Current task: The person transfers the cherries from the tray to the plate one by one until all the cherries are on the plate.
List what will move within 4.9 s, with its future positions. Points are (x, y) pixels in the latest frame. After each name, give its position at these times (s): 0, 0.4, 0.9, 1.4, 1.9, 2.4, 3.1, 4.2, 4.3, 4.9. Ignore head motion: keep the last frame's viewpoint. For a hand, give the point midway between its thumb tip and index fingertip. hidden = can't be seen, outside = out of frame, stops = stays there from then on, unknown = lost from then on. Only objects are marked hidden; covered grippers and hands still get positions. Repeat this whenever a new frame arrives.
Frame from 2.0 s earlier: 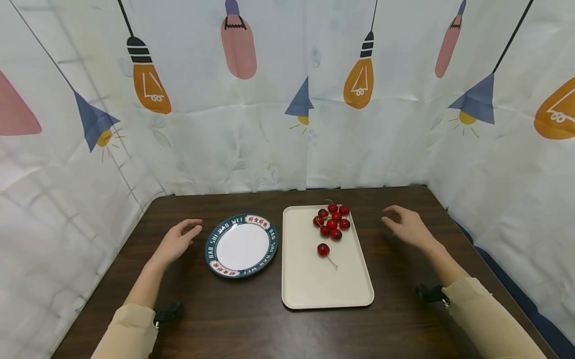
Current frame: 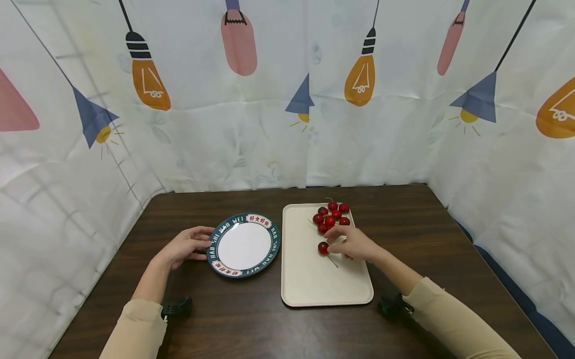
red cherry: (323, 248) (323, 249) (319, 249) (318, 249) (314, 244) (304, 239) (285, 237) (251, 246) (250, 247) (239, 252)
right hand: (318, 248) (314, 251) (311, 253) (308, 255) (304, 250) (294, 242) (273, 241) (239, 251) (238, 251) (227, 248)

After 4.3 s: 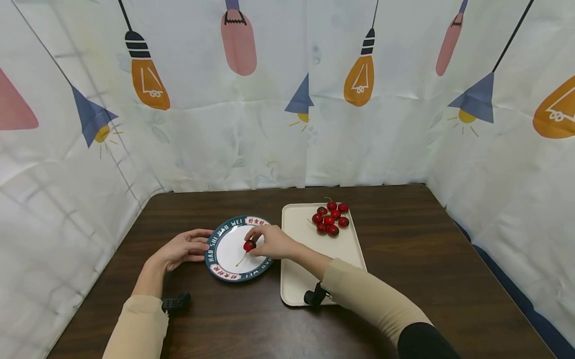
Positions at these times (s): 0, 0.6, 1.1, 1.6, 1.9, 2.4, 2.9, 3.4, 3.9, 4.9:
red cherry: (249, 246) (239, 252) stops
right hand: (237, 251) (226, 247) (240, 240) (261, 234) (272, 233) (292, 228) (311, 224) (330, 220) (336, 220) (333, 223)

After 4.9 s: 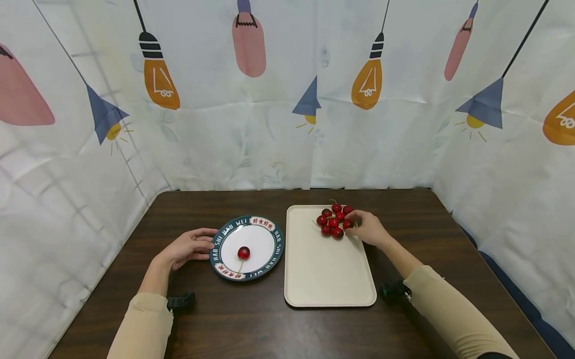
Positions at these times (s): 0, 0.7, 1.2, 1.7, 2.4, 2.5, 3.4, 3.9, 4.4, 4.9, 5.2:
red cherry: (348, 224) (346, 217) (332, 217) (315, 219) (290, 229) (286, 231) (263, 251) (254, 253) (248, 251) stops
right hand: (338, 225) (337, 219) (322, 219) (304, 222) (279, 232) (275, 235) (250, 256) (242, 257) (235, 255) stops

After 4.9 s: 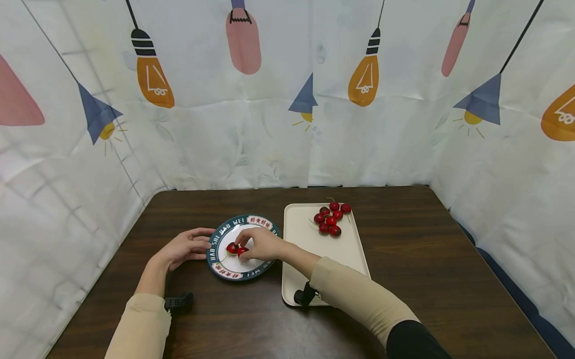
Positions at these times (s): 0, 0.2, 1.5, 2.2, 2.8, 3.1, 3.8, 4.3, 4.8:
right hand: (227, 254) (229, 253) (258, 249) (289, 247) (312, 240) (323, 234) (325, 233) (326, 232) (326, 227)

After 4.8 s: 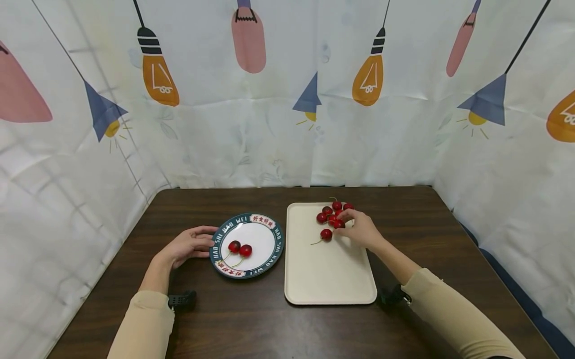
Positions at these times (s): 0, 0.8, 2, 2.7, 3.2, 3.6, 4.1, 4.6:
red cherry: (339, 224) (318, 224) (275, 241) (258, 255) stops
right hand: (329, 226) (307, 227) (263, 245) (245, 259) (245, 256) (258, 250) (276, 246) (295, 239)

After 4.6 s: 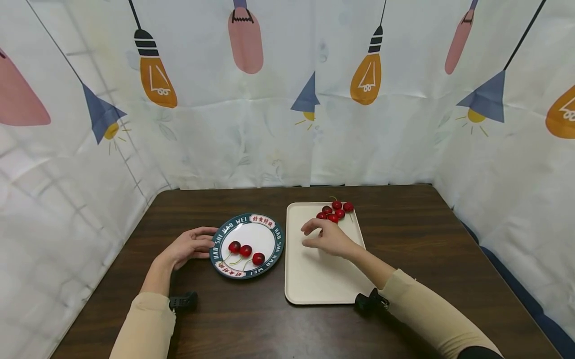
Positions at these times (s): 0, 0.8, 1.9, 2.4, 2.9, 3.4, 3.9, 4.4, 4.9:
red cherry: (325, 234) (325, 234) (322, 231) (310, 228) (293, 231) (275, 236) (264, 240) (257, 246) (260, 246)
right hand: (294, 239) (316, 233) (312, 235) (301, 232) (283, 234) (264, 239) (252, 244) (246, 247) (251, 245)

